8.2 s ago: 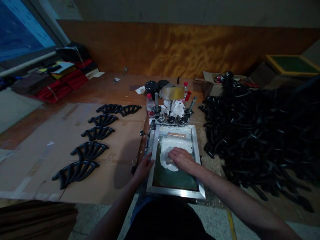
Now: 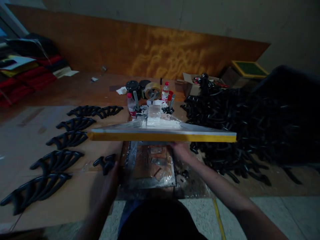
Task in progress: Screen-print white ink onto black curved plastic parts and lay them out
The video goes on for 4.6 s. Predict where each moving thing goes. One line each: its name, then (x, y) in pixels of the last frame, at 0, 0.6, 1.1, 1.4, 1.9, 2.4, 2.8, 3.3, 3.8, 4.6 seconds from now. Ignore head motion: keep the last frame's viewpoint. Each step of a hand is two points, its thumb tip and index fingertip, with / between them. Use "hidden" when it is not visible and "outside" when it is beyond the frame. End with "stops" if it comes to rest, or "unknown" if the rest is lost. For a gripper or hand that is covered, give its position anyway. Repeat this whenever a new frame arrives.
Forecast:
aluminium screen-printing frame: (161, 131) (161, 131) (161, 150) (157, 157) (157, 158) (159, 157) (164, 128) (163, 130) (163, 130) (158, 158)
small wooden squeegee: (154, 113) (154, 113) (154, 113) (149, 137) (150, 157) (152, 132) (154, 111) stops
black curved plastic handle: (129, 161) (96, 167) (92, 171) stops
black curved plastic handle: hidden (174, 143) hidden hidden hidden hidden (155, 156) (123, 166) (87, 176) (88, 177)
right hand: (171, 147)/(168, 145) (176, 144)/(173, 140) unknown

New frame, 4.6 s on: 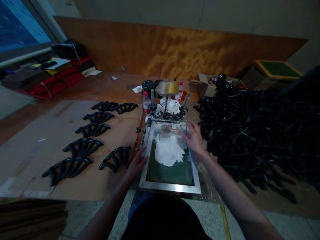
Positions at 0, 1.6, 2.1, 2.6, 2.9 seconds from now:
aluminium screen-printing frame: (170, 155) (184, 126) stops
black curved plastic handle: hidden (166, 152) (135, 161) (101, 171) (100, 171)
black curved plastic handle: hidden hidden (203, 145) (166, 152) (164, 151)
left hand: (147, 156)/(145, 149) (151, 137)/(157, 139) unknown
right hand: (184, 134)/(185, 125) (169, 155)/(170, 153) (206, 149)/(200, 150) (170, 152)/(166, 149) (168, 153)/(162, 152)

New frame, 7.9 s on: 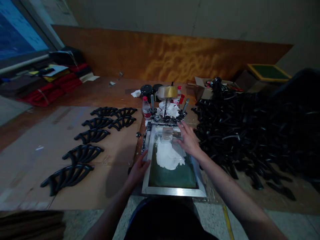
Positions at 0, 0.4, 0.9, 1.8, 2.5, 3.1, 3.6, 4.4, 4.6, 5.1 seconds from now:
aluminium screen-printing frame: (171, 159) (170, 158) (170, 158) (184, 131) (184, 131) (178, 150) (170, 158) (171, 159) (175, 153) (181, 130)
small wooden squeegee: (167, 134) (165, 150) (166, 161) (169, 115) (169, 115) (169, 115) (164, 139) (165, 139) (169, 115) (169, 115)
black curved plastic handle: hidden hidden hidden (167, 156) (123, 158) (125, 161) stops
black curved plastic handle: hidden hidden hidden hidden (201, 145) hidden hidden hidden hidden (165, 156)
left hand: (150, 160)/(147, 152) (150, 161)/(148, 154) (150, 161)/(148, 155) (152, 143)/(158, 144) (127, 154)/(125, 157) (139, 140)/(148, 142) (150, 163)/(148, 155) (150, 161)/(147, 153) (143, 149)/(147, 148) (159, 155)/(163, 159)
right hand: (178, 139)/(178, 127) (171, 154)/(168, 153) (172, 164)/(166, 161) (171, 158)/(172, 156) (202, 152)/(197, 145) unknown

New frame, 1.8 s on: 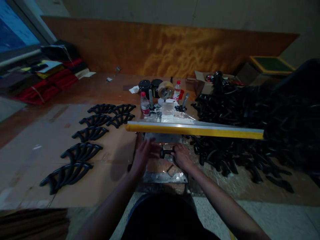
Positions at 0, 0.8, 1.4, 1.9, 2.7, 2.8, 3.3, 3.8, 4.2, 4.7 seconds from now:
aluminium screen-printing frame: (185, 127) (185, 127) (177, 146) (169, 154) (170, 155) (174, 149) (180, 126) (180, 126) (183, 125) (171, 155)
small wooden squeegee: (168, 111) (168, 111) (168, 111) (163, 136) (164, 135) (168, 110) stops
black curved plastic handle: (166, 152) (121, 156) (122, 159) stops
black curved plastic handle: hidden (201, 141) hidden hidden hidden hidden (164, 153) (146, 157) (132, 160) (116, 163)
black curved plastic handle: hidden hidden hidden hidden hidden hidden hidden (210, 140) (164, 154) hidden
left hand: (151, 139)/(156, 140) (126, 151)/(124, 154) (136, 136)/(146, 139) (149, 160)/(147, 152) (149, 158)/(146, 150) (141, 146)/(146, 145) (158, 151)/(163, 155) unknown
right hand: (171, 154)/(172, 152) (202, 148)/(196, 141) unknown

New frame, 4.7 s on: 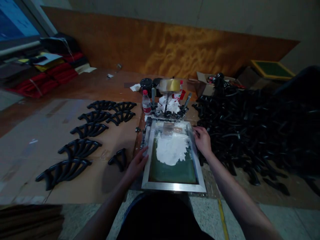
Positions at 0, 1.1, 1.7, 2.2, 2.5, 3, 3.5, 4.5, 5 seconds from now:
aluminium screen-printing frame: (173, 154) (172, 153) (186, 124) (186, 124) (186, 124) (184, 136) (170, 153) (176, 150) (187, 126)
small wooden squeegee: (169, 129) (167, 131) (172, 109) (172, 109) (172, 109) (172, 109) (167, 132) (171, 123) (171, 123)
black curved plastic handle: hidden hidden (167, 152) (150, 156) (137, 160) (108, 167) stops
black curved plastic handle: hidden hidden hidden hidden (196, 140) (165, 153) hidden hidden (167, 151)
left hand: (148, 154)/(148, 148) (149, 153)/(147, 146) (153, 137)/(157, 139) unknown
right hand: (192, 133)/(190, 129) (170, 135)/(167, 126) (171, 153)/(173, 151) (199, 144)/(195, 138) (196, 144)/(195, 136) (173, 151)/(175, 149) (171, 133)/(171, 125) (184, 119)/(184, 113) (171, 153)/(172, 151)

